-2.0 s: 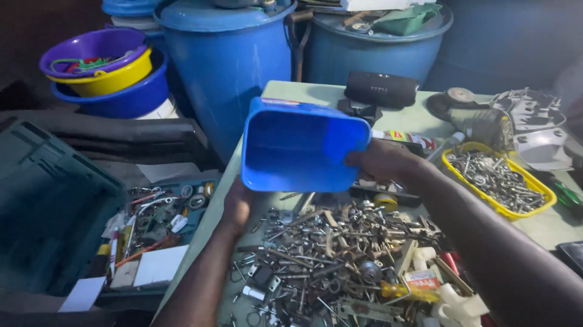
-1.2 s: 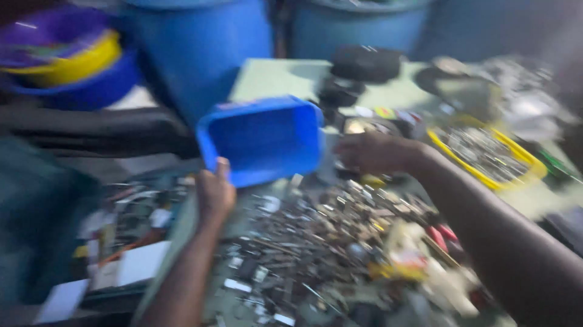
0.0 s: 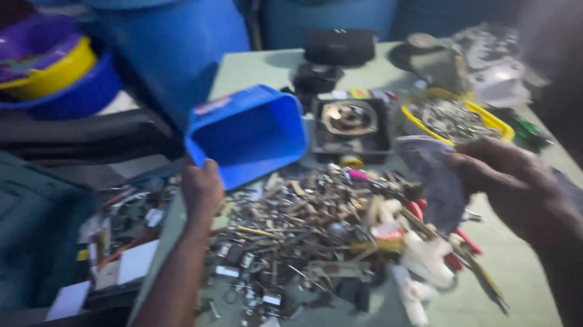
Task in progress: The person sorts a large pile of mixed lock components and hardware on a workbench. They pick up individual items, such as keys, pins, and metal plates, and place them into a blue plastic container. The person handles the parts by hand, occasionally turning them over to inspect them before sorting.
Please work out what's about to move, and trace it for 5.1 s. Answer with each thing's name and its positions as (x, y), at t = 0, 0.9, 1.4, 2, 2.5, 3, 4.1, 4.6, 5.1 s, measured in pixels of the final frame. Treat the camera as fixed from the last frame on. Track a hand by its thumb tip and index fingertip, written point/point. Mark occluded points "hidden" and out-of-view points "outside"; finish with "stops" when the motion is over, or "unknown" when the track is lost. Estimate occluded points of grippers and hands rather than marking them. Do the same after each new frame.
grey cloth rag: (435, 180) hidden hidden hidden hidden (227, 182) (258, 163) (258, 166) (257, 168)
left hand: (207, 162)/(211, 179) (215, 168)/(192, 141) (213, 166)/(197, 146) (209, 163)/(203, 148) (209, 162)/(200, 144) (213, 164)/(197, 137) (212, 158)/(207, 153) (211, 159)/(212, 161) (210, 167)/(197, 138)
right hand: (453, 159)/(446, 170) (205, 152)/(215, 147) (211, 147)/(216, 147) (228, 129)/(237, 126) (246, 157)/(249, 156) (244, 179)/(250, 183) (242, 151)/(241, 149) (221, 157)/(223, 152) (256, 128)/(258, 124)

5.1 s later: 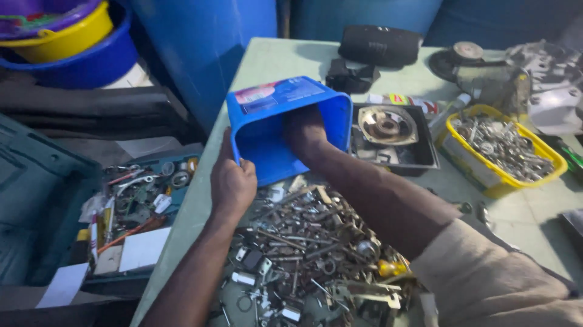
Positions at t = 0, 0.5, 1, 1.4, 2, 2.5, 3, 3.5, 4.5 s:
blue plastic container: (290, 129) (291, 130) (286, 125) (287, 123) (285, 131) (285, 126) (288, 129) (290, 137) (277, 130)
grey cloth rag: (280, 166) (278, 168) (264, 168) hidden hidden hidden hidden (258, 176) (412, 106)
left hand: (239, 163)/(228, 130) (242, 146)/(226, 131) (237, 141)/(226, 128) (244, 141)/(228, 129) (238, 145)/(223, 130) (240, 155)/(230, 137) (238, 146)/(235, 158) (235, 137)/(224, 132) (228, 146)/(211, 122)
right hand: (285, 124)/(287, 120) (266, 161)/(263, 158) (270, 184)/(266, 178) (243, 184)/(258, 181) (255, 161)/(258, 157) (267, 124)/(265, 119) (234, 144)/(239, 140) (257, 157)/(250, 155) (396, 104)/(399, 94)

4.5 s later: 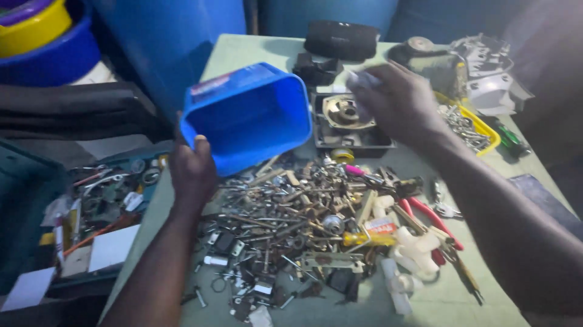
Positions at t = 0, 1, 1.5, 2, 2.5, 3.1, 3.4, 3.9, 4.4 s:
blue plastic container: (247, 119) (231, 121) (240, 124) (243, 125) (241, 121) (241, 123) (242, 124) (256, 129) (258, 128)
grey cloth rag: (362, 85) (452, 190) stops
metal plate with U-bolt: (366, 212) (366, 212) (366, 212) (366, 212) (366, 212) (377, 185) (376, 172) (385, 167) (398, 174)
left hand: (199, 135)/(181, 113) (195, 140)/(189, 136) (201, 139)/(185, 111) (204, 138)/(190, 109) (201, 134)/(178, 111) (201, 133)/(182, 111) (202, 134)/(184, 111) (222, 133)/(192, 116) (219, 131)/(188, 106)
right hand: (352, 87)/(355, 78) (428, 165)/(428, 159) (373, 187)/(370, 179) (392, 163)/(385, 163) (371, 211)/(352, 200) (391, 189)/(382, 177) (385, 177)/(388, 170) (394, 167)/(378, 147) (416, 157)/(380, 144)

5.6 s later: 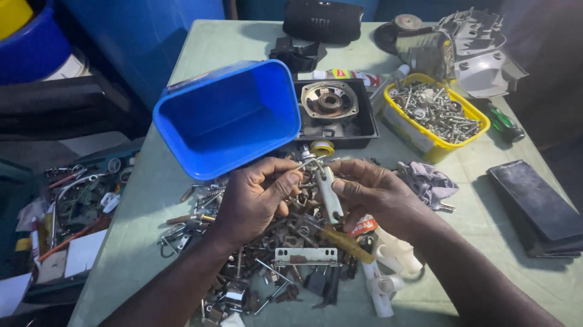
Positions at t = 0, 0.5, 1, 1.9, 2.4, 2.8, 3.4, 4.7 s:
metal plate with U-bolt: (326, 189) (326, 184) (321, 179) (335, 188) (340, 190) (341, 187) (334, 185) (335, 184)
left hand: (297, 174)/(300, 167) (287, 182)/(304, 161) (283, 169)/(294, 156) (300, 190)/(304, 174) (299, 187)/(307, 183) (304, 192)/(315, 183) (301, 194)/(309, 189) (307, 187)/(307, 186)
right hand: (336, 187)/(325, 175) (342, 183)/(336, 171) (336, 183)/(339, 181) (343, 180)/(327, 174) (346, 173)/(335, 176) (348, 167)/(337, 170) stops

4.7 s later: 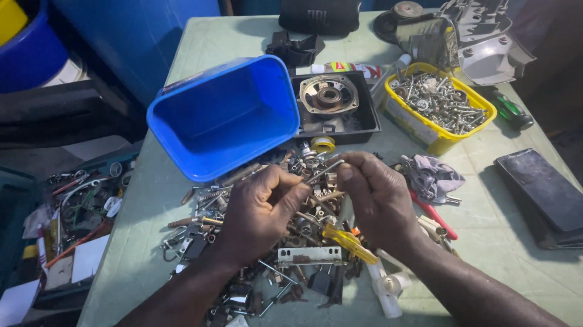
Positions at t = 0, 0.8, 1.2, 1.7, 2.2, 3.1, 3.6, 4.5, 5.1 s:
metal plate with U-bolt: (334, 182) (338, 188) (333, 197) (336, 186) (338, 185) (334, 188) (323, 185) (338, 184) (332, 186)
left hand: (305, 186)/(305, 186) (301, 181)/(309, 182) (298, 188)/(306, 186) (303, 193)/(292, 183) (303, 181)/(308, 171) (307, 194)/(301, 189) (313, 195)/(305, 196) (297, 187)/(303, 158) (308, 198)/(309, 164)
right hand: (347, 166)/(334, 166) (347, 169)/(333, 171) (327, 186)/(316, 191) (346, 168)/(330, 173) (352, 165)/(330, 167) (347, 167)/(330, 171) (338, 175)/(323, 184) (356, 161)/(339, 163) (346, 171)/(333, 176)

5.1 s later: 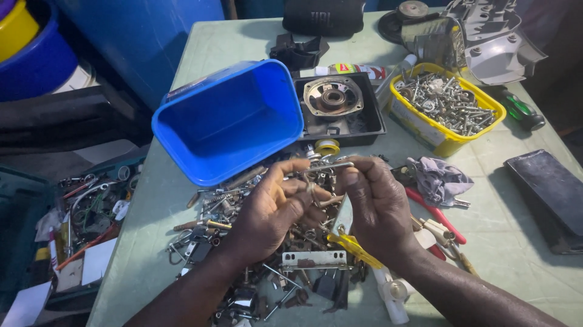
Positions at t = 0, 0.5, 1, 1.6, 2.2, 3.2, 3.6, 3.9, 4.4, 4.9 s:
metal plate with U-bolt: (337, 189) (328, 197) (319, 209) (341, 204) (335, 203) (336, 179) (332, 170) (332, 169) (325, 171) (317, 180)
left hand: (313, 201)/(314, 167) (309, 235)/(334, 235) (317, 200)/(327, 185) (326, 229)/(336, 215) (319, 226)/(342, 222) (308, 196)/(321, 186) (308, 195)/(305, 182) (306, 194)/(307, 181) (299, 187)/(302, 176) (294, 181)/(295, 184)
right hand: (351, 173)/(337, 179) (341, 183)/(319, 191) (351, 200)/(345, 210) (347, 177)/(336, 193) (340, 178)/(328, 194) (362, 173)/(349, 144) (356, 169)/(351, 156) (357, 171)/(358, 161) (347, 180)/(357, 168) (335, 193)/(338, 162)

